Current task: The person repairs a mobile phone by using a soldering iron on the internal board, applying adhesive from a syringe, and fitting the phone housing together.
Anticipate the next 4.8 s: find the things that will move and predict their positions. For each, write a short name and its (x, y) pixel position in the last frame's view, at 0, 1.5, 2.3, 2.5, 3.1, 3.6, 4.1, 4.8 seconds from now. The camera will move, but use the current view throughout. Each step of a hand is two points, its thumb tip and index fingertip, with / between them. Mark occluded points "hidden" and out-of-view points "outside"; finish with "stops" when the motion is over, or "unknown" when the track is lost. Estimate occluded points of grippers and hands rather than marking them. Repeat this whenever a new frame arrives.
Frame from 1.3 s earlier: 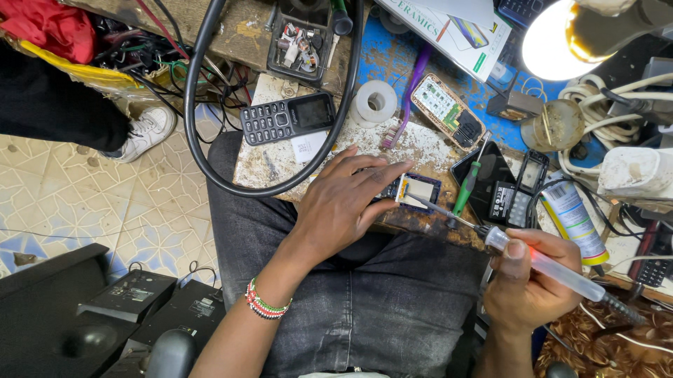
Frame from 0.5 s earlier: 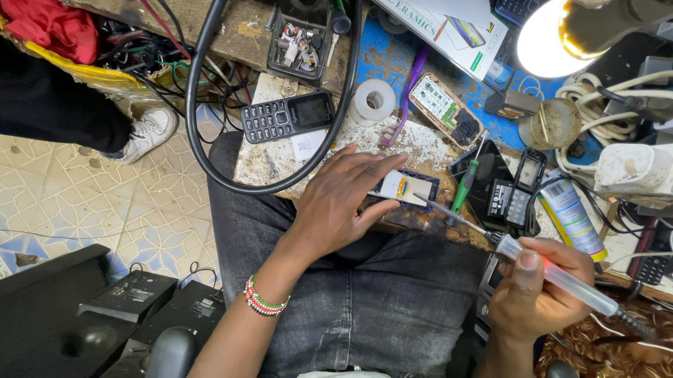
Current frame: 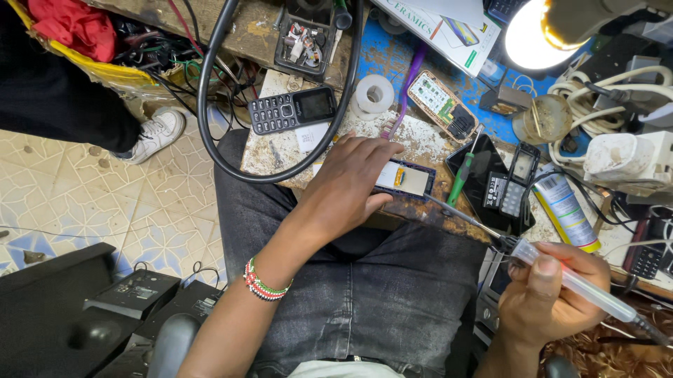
soldering iron with translucent handle: (528, 253) (533, 294) (582, 360) (587, 363) (604, 343) (486, 301) (478, 284) (483, 283)
opened blue Nokia phone: (401, 177) (436, 367) outside outside (418, 326) (358, 217) (362, 215) (369, 214)
left hand: (394, 201)/(403, 148) outside/(445, 328) outside/(453, 366) outside/(454, 369) (402, 339)/(423, 316) (346, 233)/(362, 201) (352, 230)/(364, 197) (359, 229)/(373, 199)
right hand: (550, 260)/(549, 251) (486, 340)/(546, 316) outside/(483, 341) outside/(515, 362) outside/(518, 360) (506, 324)/(504, 303) (504, 308)/(510, 285) (510, 310)/(515, 284)

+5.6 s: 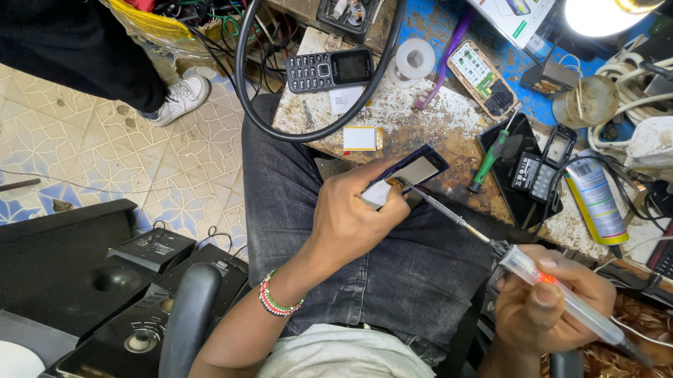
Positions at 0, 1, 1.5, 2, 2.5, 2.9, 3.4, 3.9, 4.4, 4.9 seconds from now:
soldering iron with translucent handle: (516, 260) (518, 271) (519, 273) (521, 275) (532, 285) (563, 298) (644, 303) (597, 310) (561, 316) (535, 304)
opened blue Nokia phone: (404, 176) (408, 180) (408, 181) (409, 182) (408, 182) (409, 184) (412, 192) (406, 199) (406, 194) (404, 193)
left hand: (391, 192)/(409, 161) (397, 197)/(414, 165) (399, 199)/(412, 168) (399, 200)/(414, 170) (399, 200)/(414, 169) (401, 202)/(415, 182) (410, 206)/(419, 180) (407, 215)/(413, 181) (402, 206)/(408, 180) (395, 211)/(403, 177)
right hand: (544, 283)/(545, 270) (550, 296)/(548, 279) (552, 301)/(550, 281) (563, 307)/(567, 286) (572, 316)/(574, 292) (618, 345)/(609, 315) (635, 361)/(668, 327) unknown

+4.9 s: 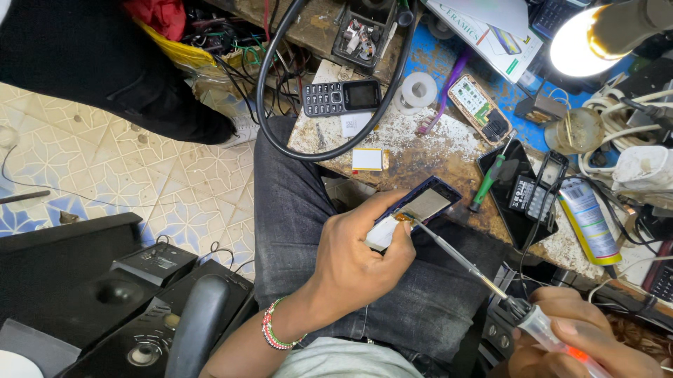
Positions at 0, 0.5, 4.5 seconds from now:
opened blue Nokia phone: (411, 212) (413, 212) (390, 229)

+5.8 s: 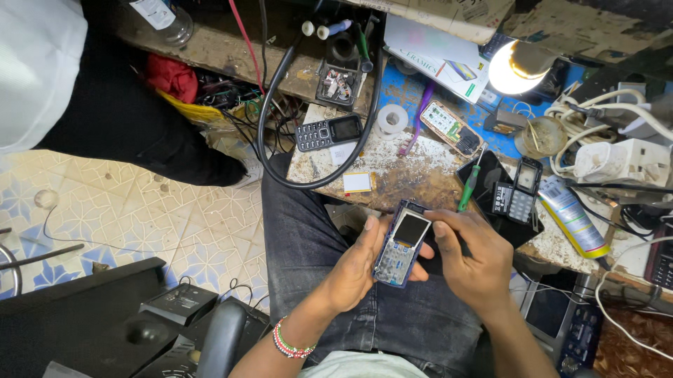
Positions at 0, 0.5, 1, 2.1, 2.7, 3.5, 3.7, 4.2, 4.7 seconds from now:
opened blue Nokia phone: (402, 245) (362, 230) (379, 235) (384, 243) (380, 236) (381, 233) (381, 229) (388, 215) (409, 232)
black phone battery: (502, 200) (502, 200) (502, 200) (498, 228) (413, 258) (384, 245) hidden hidden hidden
left hand: (372, 220)/(422, 228) (388, 255)/(367, 212) (396, 251)/(378, 205) (394, 234)/(406, 214) (372, 209)/(416, 213) (379, 211)/(417, 213) (379, 212)/(412, 206) (407, 228)/(378, 181) (400, 256)/(409, 212)
right hand: (440, 228)/(432, 219) (431, 226)/(421, 221) (507, 218)/(515, 183) (521, 209)/(477, 213) (423, 257)/(411, 252) (386, 255)/(393, 228) (378, 269)/(393, 229) (397, 266)/(384, 230) (410, 257)/(397, 229)

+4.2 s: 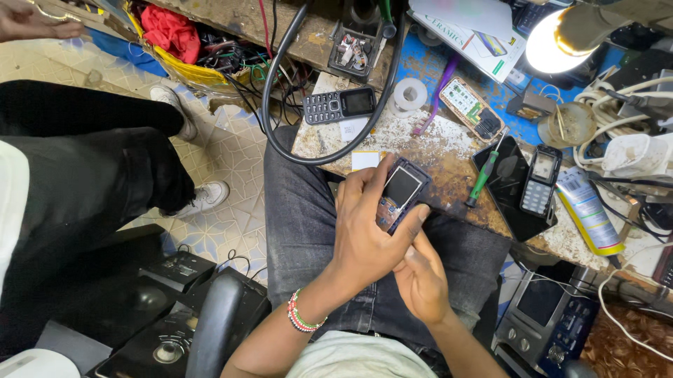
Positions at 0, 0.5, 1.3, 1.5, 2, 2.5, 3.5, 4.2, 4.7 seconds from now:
opened blue Nokia phone: (399, 195) (420, 215) stops
left hand: (419, 211)/(392, 158) (408, 239)/(421, 194) (408, 240)/(423, 202) stops
right hand: (404, 249)/(392, 211) (418, 240)/(407, 211) (424, 238)/(406, 217) stops

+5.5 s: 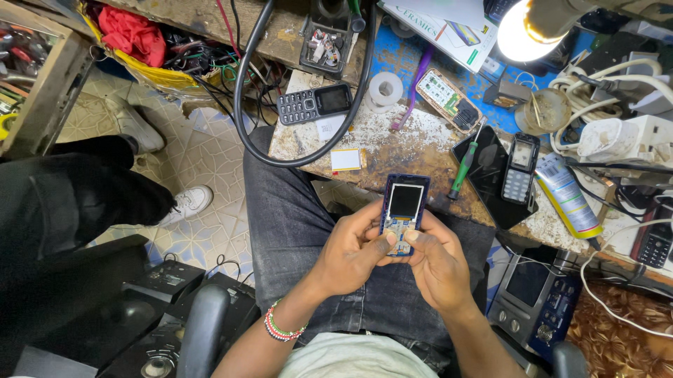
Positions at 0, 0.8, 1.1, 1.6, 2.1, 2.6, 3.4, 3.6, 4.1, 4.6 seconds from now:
opened blue Nokia phone: (403, 215) (403, 215) (402, 215) (403, 214) (403, 214) (405, 213) (406, 208) (400, 200) (404, 205) (409, 213)
left hand: (393, 237)/(405, 201) (392, 236)/(401, 199) (391, 237)/(402, 202) (394, 239)/(405, 203) (392, 238)/(402, 203) (395, 236)/(404, 200) (400, 229)/(408, 192) (398, 232)/(404, 189) (397, 217)/(409, 179) (398, 229)/(420, 201)
right hand: (405, 232)/(387, 215) (406, 234)/(389, 213) (406, 233)/(389, 212) (406, 231)/(389, 211) (407, 231)/(389, 212) (408, 231)/(393, 209) (411, 226)/(399, 198) (403, 221)/(404, 191) (405, 220)/(422, 190) (436, 218)/(448, 184)

